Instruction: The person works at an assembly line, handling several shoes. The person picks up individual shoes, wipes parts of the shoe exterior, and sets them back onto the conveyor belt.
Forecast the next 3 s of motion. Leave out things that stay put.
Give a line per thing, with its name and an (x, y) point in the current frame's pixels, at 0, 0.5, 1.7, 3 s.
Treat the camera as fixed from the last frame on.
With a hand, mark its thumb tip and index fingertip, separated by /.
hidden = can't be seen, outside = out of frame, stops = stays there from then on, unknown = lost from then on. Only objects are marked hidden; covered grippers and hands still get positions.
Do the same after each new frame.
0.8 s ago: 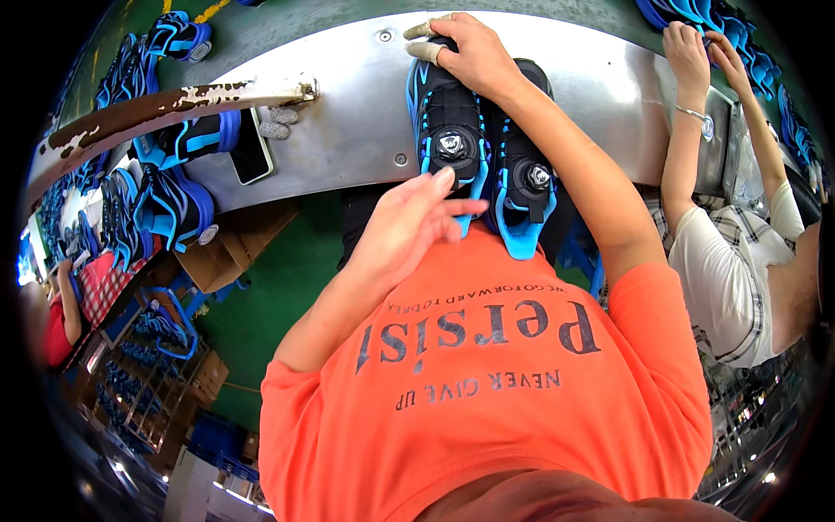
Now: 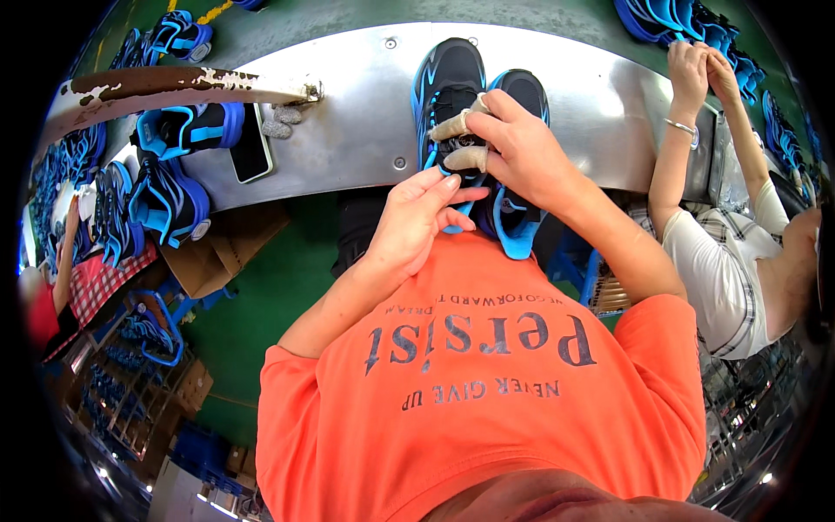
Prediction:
left hand: (455, 174)/(472, 169) (455, 172)/(470, 170) (432, 183)/(436, 186) (496, 199)/(484, 189)
right hand: (458, 157)/(447, 136) (462, 156)/(441, 129) (462, 162)/(441, 130) (560, 129)/(545, 121)

